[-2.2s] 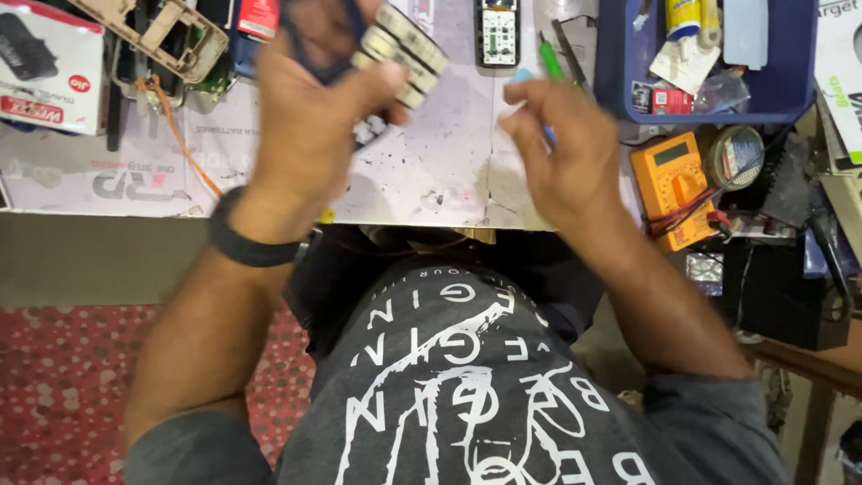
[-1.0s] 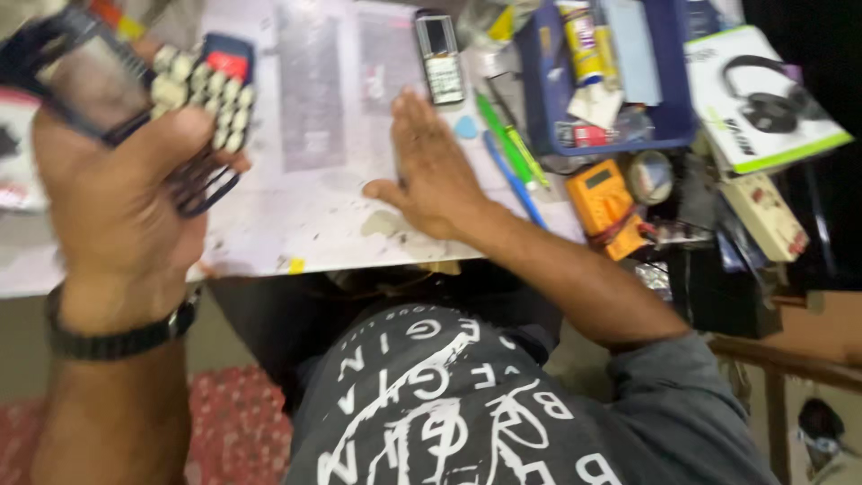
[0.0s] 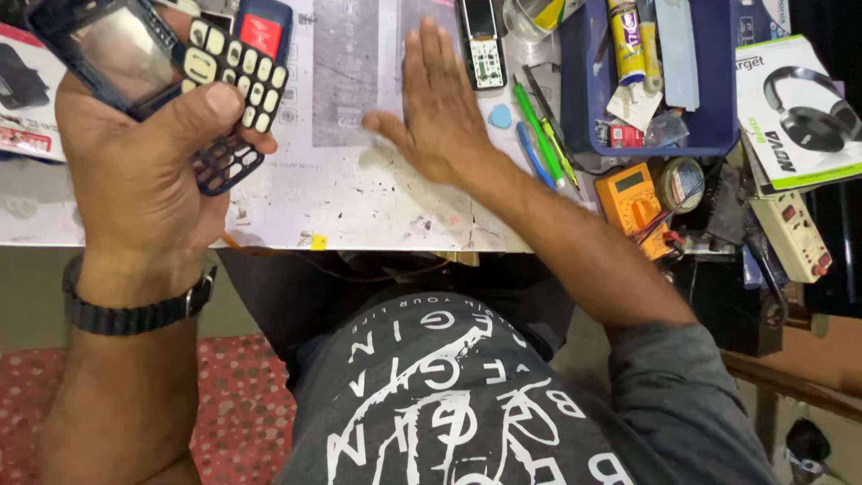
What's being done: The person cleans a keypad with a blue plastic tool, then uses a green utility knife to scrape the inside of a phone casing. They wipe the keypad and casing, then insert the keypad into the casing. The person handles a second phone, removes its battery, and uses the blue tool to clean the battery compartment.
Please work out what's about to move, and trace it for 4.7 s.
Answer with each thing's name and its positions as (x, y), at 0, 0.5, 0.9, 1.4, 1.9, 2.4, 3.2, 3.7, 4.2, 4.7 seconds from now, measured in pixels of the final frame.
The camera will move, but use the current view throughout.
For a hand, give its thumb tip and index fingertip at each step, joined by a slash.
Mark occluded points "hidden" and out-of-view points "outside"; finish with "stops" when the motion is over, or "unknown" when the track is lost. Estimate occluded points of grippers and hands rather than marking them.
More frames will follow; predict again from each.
dark blue phone front casing: (151, 88) (163, 101) (143, 143) (74, 118) (97, 152) (98, 137) (147, 181) (154, 195) (143, 179) (147, 177)
rubber phone keypad: (236, 75) (237, 84) (218, 114) (175, 98) (182, 134) (182, 125) (210, 153) (212, 172) (196, 151) (199, 152)
left hand: (232, 86)/(207, 52) (227, 87)/(203, 54) (193, 109)/(180, 99) (160, 120)/(116, 43) (166, 149)/(127, 90) (171, 140)/(144, 98) (196, 176)/(186, 147) (207, 182)/(181, 148) (182, 158)/(164, 131) (186, 160)/(170, 131)
right hand: (368, 122)/(414, 39) (354, 128)/(363, 23) (446, 249)/(473, 147) (387, 180)/(374, 55) (353, 69)/outside (361, 138)/(340, 27) (404, 237)/(404, 129) (380, 148)/(382, 29) (356, 205)/(330, 83) (355, 115)/outside

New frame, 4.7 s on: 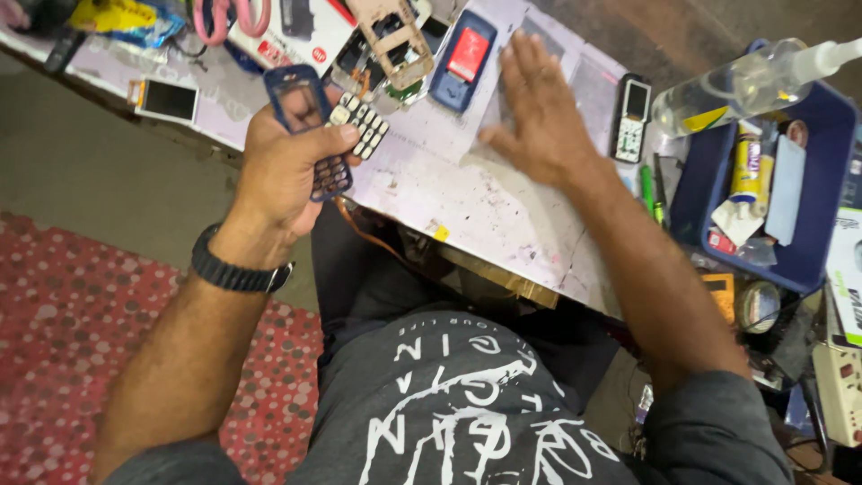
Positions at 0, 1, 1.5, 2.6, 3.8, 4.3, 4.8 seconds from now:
dark blue phone front casing: (308, 128) (303, 135) (294, 133) (315, 144) (295, 126) (342, 131) (468, 107)
rubber phone keypad: (358, 125) (354, 130) (345, 126) (358, 135) (348, 130) (403, 143) (514, 136)
left hand: (349, 127)/(341, 100) (342, 131)/(335, 102) (337, 125)/(327, 99) (340, 124)/(329, 119) (337, 133)/(333, 100) (387, 151)/(372, 115) (503, 134)/(503, 90)
right hand: (475, 145)/(508, 53) (471, 227)/(482, 128) (435, 259)/(419, 151) (477, 273)/(470, 166) (394, 264)/(406, 167) (460, 218)/(492, 149) (452, 344)/(425, 288)

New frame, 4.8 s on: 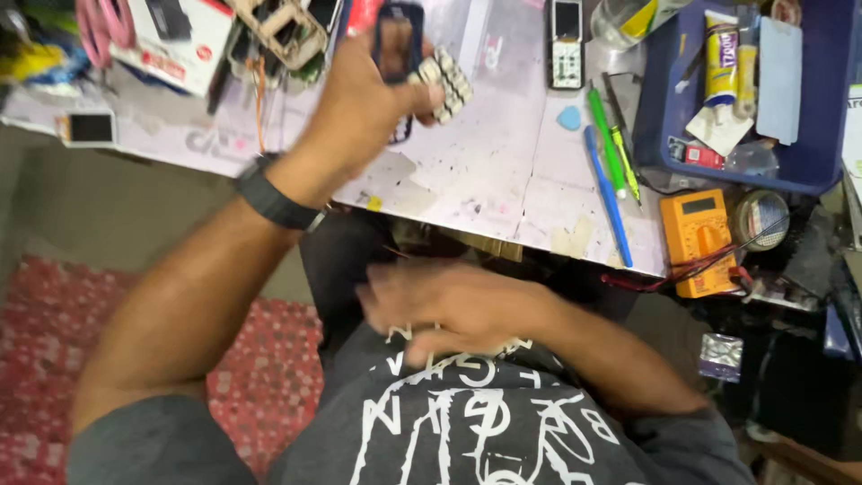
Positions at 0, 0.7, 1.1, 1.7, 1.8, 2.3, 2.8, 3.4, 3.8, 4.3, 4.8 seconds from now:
dark blue phone front casing: (397, 67) (499, 103) (489, 141) (461, 170) (461, 170) (461, 170) (461, 170) (461, 170) (461, 170) (461, 170) (509, 153)
rubber phone keypad: (443, 85) (510, 189) (510, 189) (510, 189) (510, 189) (510, 189) (510, 189) (510, 189) (510, 189) (510, 189) (516, 202)
left hand: (439, 87)/(430, 40) (516, 118)/(493, 119) (508, 105)/(477, 70) (192, 242)/(107, 190) (198, 280)/(106, 214) (231, 175)/(285, 192) (285, 186)/(309, 177) (322, 198)/(322, 164) (278, 189)/(326, 195) (242, 177)/(339, 184) (492, 180)/(479, 124)
right hand: (418, 308)/(400, 259) (750, 203)/(623, 139) (756, 170)/(601, 106) (418, 174)/(237, 216) (452, 155)/(259, 201) (445, 191)/(258, 141) (450, 177)/(281, 139) (468, 221)/(328, 129) (463, 178)/(312, 119) (406, 291)/(382, 279) (511, 213)/(528, 186)

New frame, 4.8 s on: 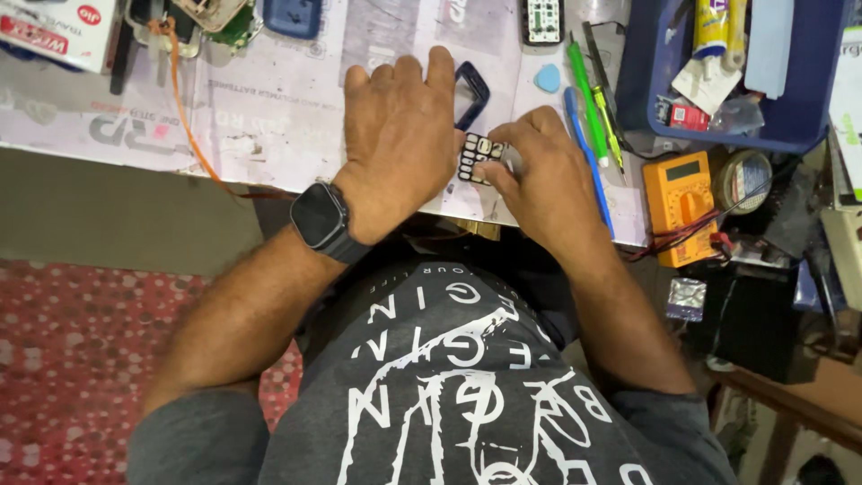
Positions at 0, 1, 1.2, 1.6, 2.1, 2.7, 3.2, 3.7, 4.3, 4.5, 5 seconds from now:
dark blue phone front casing: (465, 102) (429, 94) (435, 86) (449, 82) (448, 77) (457, 85) (465, 97) (485, 97) stops
rubber phone keypad: (481, 159) (503, 110) (514, 114) (457, 120) (461, 128) (464, 127) (465, 145) stops
left hand: (455, 134)/(433, 67) (427, 50)/(454, 58) (401, 36)/(467, 50) (406, 48)/(476, 44) (402, 62)/(471, 26) (411, 69)/(475, 33) (416, 70)/(487, 53) (454, 127)/(453, 112) (457, 122)/(462, 106) (450, 141)/(458, 103) (455, 163)/(462, 95)
right hand: (480, 171)/(496, 138) (522, 133)/(526, 112) (525, 134)/(535, 110) (464, 152)/(458, 133) (465, 164)/(460, 137) (464, 166)/(463, 139) (491, 161)/(513, 124) (495, 127)/(488, 123) (488, 126)/(485, 126) (496, 131)/(488, 124) (481, 153)/(485, 126)

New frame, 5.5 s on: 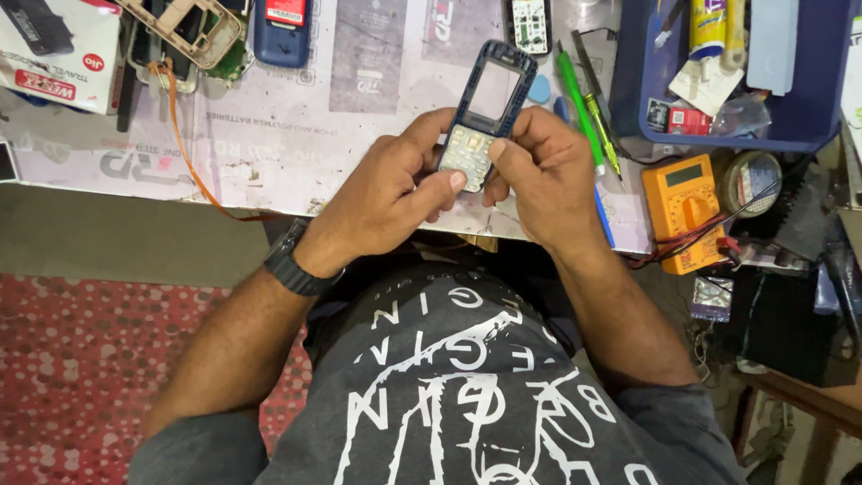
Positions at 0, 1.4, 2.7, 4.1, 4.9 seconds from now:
dark blue phone front casing: (486, 116) (465, 111) (464, 117) (465, 105) (455, 98)
rubber phone keypad: (467, 156) (461, 151) (462, 157) (475, 145) (467, 139)
left hand: (456, 178)/(470, 115) (452, 154)/(443, 110) (465, 172)/(455, 130) (449, 124)/(446, 95) (436, 111)/(435, 80)
right hand: (496, 141)/(493, 145) (471, 181)/(465, 146) (487, 132)/(477, 145) (516, 151)/(491, 137) (498, 151)/(483, 130)

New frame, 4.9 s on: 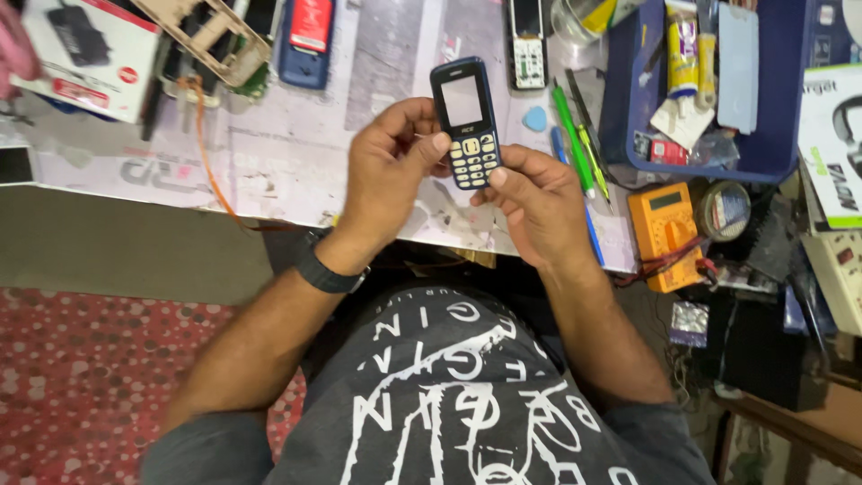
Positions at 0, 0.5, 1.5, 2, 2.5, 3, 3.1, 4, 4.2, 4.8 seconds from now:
dark blue phone front casing: (466, 124) (433, 39) (417, 75) stops
rubber phone keypad: (474, 160) (450, 60) (427, 99) stops
black phone body with exposed circuit board: (527, 40) (527, 40) (507, 67) (463, 161) (471, 169) (476, 175) (477, 179) (476, 177) (477, 170) (457, 173)
left hand: (445, 135)/(444, 109) (358, 114)/(333, 86) (432, 145)/(428, 111) (460, 188)/(476, 154) (462, 200)/(476, 168) (463, 210)/(485, 172) (462, 215)/(487, 173) (460, 190)/(433, 128) (479, 197)/(457, 164) (423, 163)/(469, 138)
right hand: (499, 173)/(485, 154) (453, 86)/(456, 80) (505, 113)/(562, 47) (460, 224)/(522, 176) (463, 232)/(507, 177) (499, 215)/(503, 184) (500, 215)/(504, 186) (493, 220)/(499, 191) (486, 222)/(495, 187) (532, 239)/(546, 199)

